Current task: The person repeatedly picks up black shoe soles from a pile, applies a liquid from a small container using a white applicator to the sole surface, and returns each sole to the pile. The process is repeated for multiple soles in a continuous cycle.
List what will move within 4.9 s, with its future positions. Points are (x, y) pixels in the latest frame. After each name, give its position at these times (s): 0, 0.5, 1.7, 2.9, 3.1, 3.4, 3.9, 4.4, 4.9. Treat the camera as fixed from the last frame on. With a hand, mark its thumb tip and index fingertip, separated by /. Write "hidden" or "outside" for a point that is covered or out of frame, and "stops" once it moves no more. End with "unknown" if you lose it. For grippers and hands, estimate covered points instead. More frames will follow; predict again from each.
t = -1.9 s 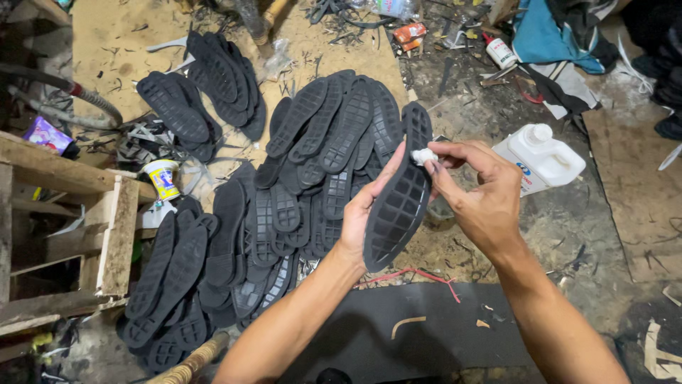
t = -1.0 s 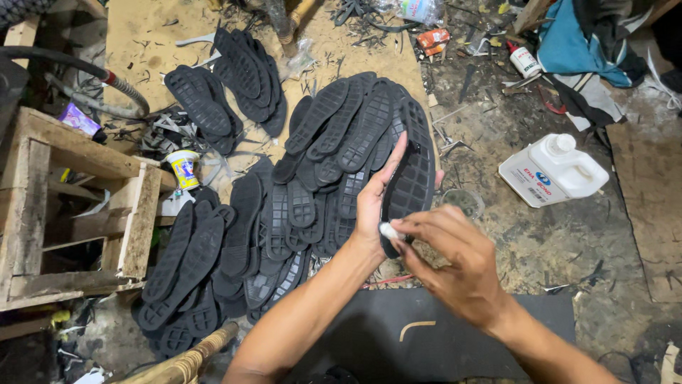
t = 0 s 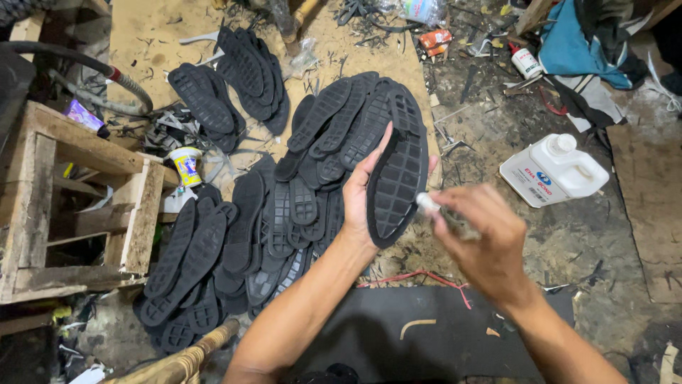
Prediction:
white applicator wad: (426, 203) (457, 202) (477, 155) (502, 137) (493, 139) (485, 143) (435, 187) (436, 187) (370, 264)
black shoe sole: (396, 176) (390, 183) (410, 201) (423, 209) (423, 213) (423, 216) (420, 213) (414, 204) (401, 192)
left hand: (377, 152)/(397, 119) (370, 161)/(401, 123) (376, 190)/(431, 151) (384, 205)/(452, 160) (388, 208)/(454, 165) (390, 208)/(455, 164) (384, 167)/(444, 158) (379, 155)/(437, 144) (366, 154)/(413, 135)
right hand: (433, 216)/(433, 198) (462, 213)/(468, 190) (479, 172)/(487, 153) (508, 149)/(521, 134) (495, 152)/(507, 133) (489, 157)/(499, 138) (438, 204)/(447, 184) (442, 203)/(449, 187) (382, 279)/(382, 261)

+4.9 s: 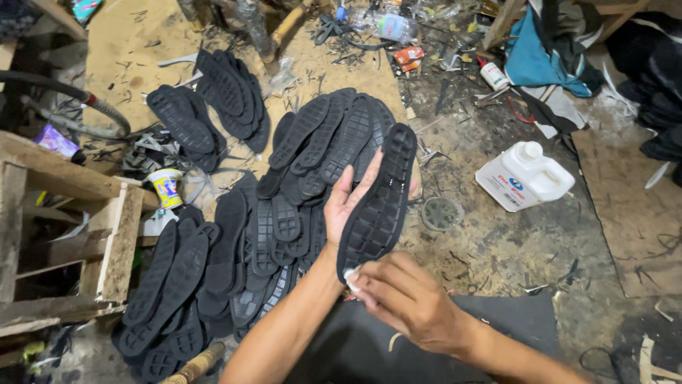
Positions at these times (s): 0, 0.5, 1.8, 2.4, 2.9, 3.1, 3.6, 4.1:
white applicator wad: (353, 277) (390, 221) (439, 210) (449, 205) (442, 216) (445, 212) (424, 174) (407, 190)
black shoe sole: (378, 205) (374, 206) (224, 75) stops
black shoe sole: (299, 131) (299, 131) (305, 125) (290, 177) (355, 204) (367, 201) (398, 212) (399, 218)
left hand: (345, 168)/(390, 148) (344, 172)/(383, 153) (302, 155)/(285, 133) (229, 126)/(291, 113) (336, 167)/(358, 160) (346, 186)/(366, 157) (383, 194)/(403, 162) (385, 193)/(401, 162)
right hand: (366, 291)/(364, 274) (393, 235)/(394, 214) (445, 220)/(443, 204) (452, 209)/(454, 197) (444, 222)/(442, 211) (449, 216)/(447, 204) (431, 183)/(435, 163) (413, 199)/(417, 181)

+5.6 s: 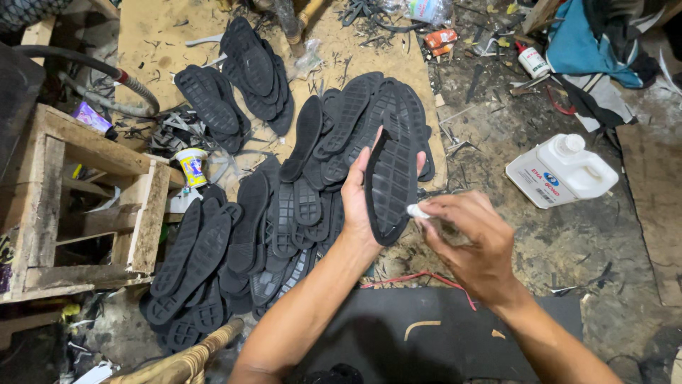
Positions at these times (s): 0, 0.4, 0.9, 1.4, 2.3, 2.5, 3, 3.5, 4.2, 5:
white applicator wad: (417, 211) (428, 199) (435, 215) (417, 225) (488, 164) (471, 184) (511, 153) (501, 147) (451, 178) (500, 136)
black shoe sole: (392, 176) (397, 180) (395, 188) (403, 192) (416, 200) (414, 201) (419, 210) (424, 218) stops
left hand: (363, 150)/(385, 127) (372, 153)/(400, 131) (367, 156)/(422, 151) (371, 174)/(415, 147) (369, 188)/(437, 154) (365, 191)/(432, 156) (368, 202)/(444, 165) (382, 212)/(453, 181) (386, 212)/(444, 175) (388, 211)/(455, 169)
right hand: (418, 227)/(419, 212) (434, 209)/(434, 192) (443, 228)/(447, 207) (427, 243)/(429, 225) (490, 182)/(495, 165) (481, 193)/(485, 173) (514, 167)/(527, 148) (507, 160)/(519, 140) (448, 201)/(457, 184) (506, 148)/(518, 128)

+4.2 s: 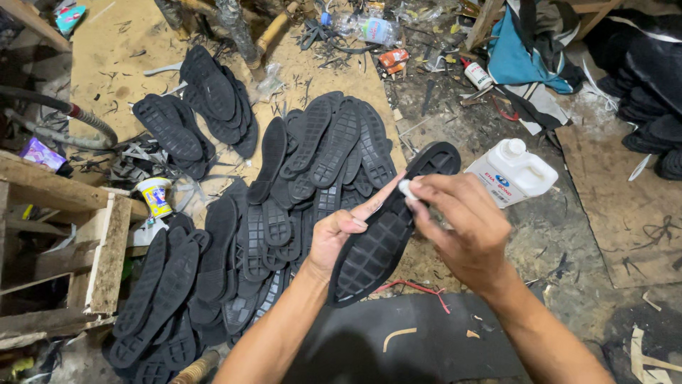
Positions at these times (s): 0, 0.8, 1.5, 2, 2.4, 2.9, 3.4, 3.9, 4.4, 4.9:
white applicator wad: (407, 188) (448, 145) (448, 157) (416, 175) (370, 227) (359, 253) (408, 217) (442, 193) (442, 199) (434, 214)
black shoe sole: (388, 227) (389, 225) (381, 218) (381, 215) (366, 212) (334, 189) (220, 81) (233, 58) stops
black shoe sole: (270, 159) (270, 159) (270, 159) (270, 159) (270, 159) (270, 159) (270, 159) (269, 160) (278, 180) (308, 185)
left hand: (351, 225)/(405, 185) (352, 224)/(413, 179) (338, 221)/(396, 172) (350, 216)/(395, 166) (345, 200)/(380, 159) (314, 175)/(346, 163) (253, 124)/(238, 113) (276, 167)/(250, 148) (273, 170)/(263, 162) (244, 160)/(276, 147)
right hand: (407, 210)/(412, 193) (455, 156)/(463, 137) (455, 168)/(457, 149) (422, 187)/(425, 169) (382, 237)/(376, 218) (366, 272)/(361, 254) (415, 230)/(408, 207) (443, 204)/(444, 186) (445, 206)/(444, 192) (437, 219)/(436, 209)

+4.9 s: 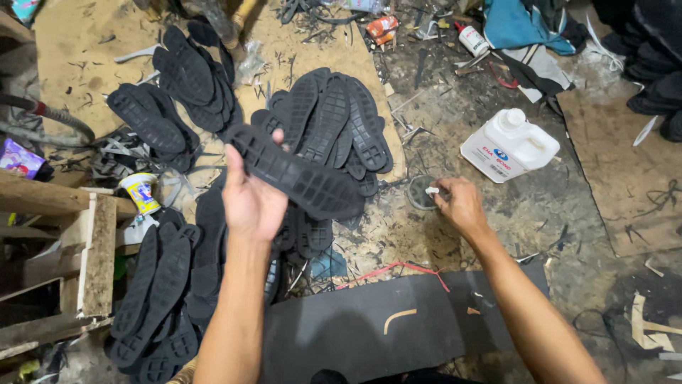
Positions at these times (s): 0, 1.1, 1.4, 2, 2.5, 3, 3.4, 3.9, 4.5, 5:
white applicator wad: (432, 191) (415, 167) (391, 172) (360, 227) (357, 248) (367, 240) (405, 209) (354, 259) (385, 215) (428, 152)
black shoe sole: (295, 173) (372, 195) (378, 199) (369, 184) (347, 178) (347, 181) (330, 198) (339, 198) (350, 206) (354, 213)
left hand: (226, 150)/(259, 134) (357, 180)/(372, 147) (365, 184)/(374, 147) (351, 170)/(355, 137) (324, 154)/(337, 128) (322, 157)/(339, 124) (317, 165)/(337, 124) (322, 178)/(353, 135) (326, 197)/(371, 151) (327, 207)/(382, 157)
right hand: (435, 196)/(434, 186) (424, 180)/(426, 159) (395, 179)/(399, 157) (369, 240)/(368, 218) (368, 261)/(364, 245) (377, 248)/(374, 229) (410, 221)/(412, 200) (368, 271)/(363, 252) (399, 229)/(397, 212) (437, 167)/(439, 146)

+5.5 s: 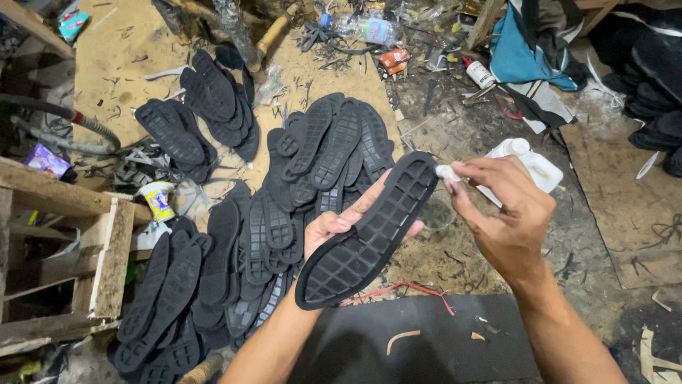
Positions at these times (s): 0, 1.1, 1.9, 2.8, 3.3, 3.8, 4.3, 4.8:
white applicator wad: (447, 173) (401, 205) (398, 203) (418, 165) (379, 252) (406, 229) (445, 195) (438, 212)
black shoe sole: (368, 231) (376, 240) (375, 239) (372, 234) (316, 215) (209, 84) stops
black shoe sole: (313, 135) (313, 135) (313, 135) (313, 135) (313, 135) (316, 131) (309, 127) (308, 196)
left hand: (336, 228)/(395, 174) (348, 201)/(406, 180) (331, 186)/(399, 172) (336, 189)/(393, 175) (283, 190)/(312, 177) (295, 127)/(278, 117) (318, 150)/(279, 124) (274, 170)/(311, 146)
right hand: (457, 182)/(463, 165) (412, 214)/(415, 197) (406, 213)/(407, 194) (424, 177)/(424, 159) (387, 265)/(382, 244) (414, 241)/(412, 221) (447, 206)/(448, 190) (441, 216)/(442, 206)

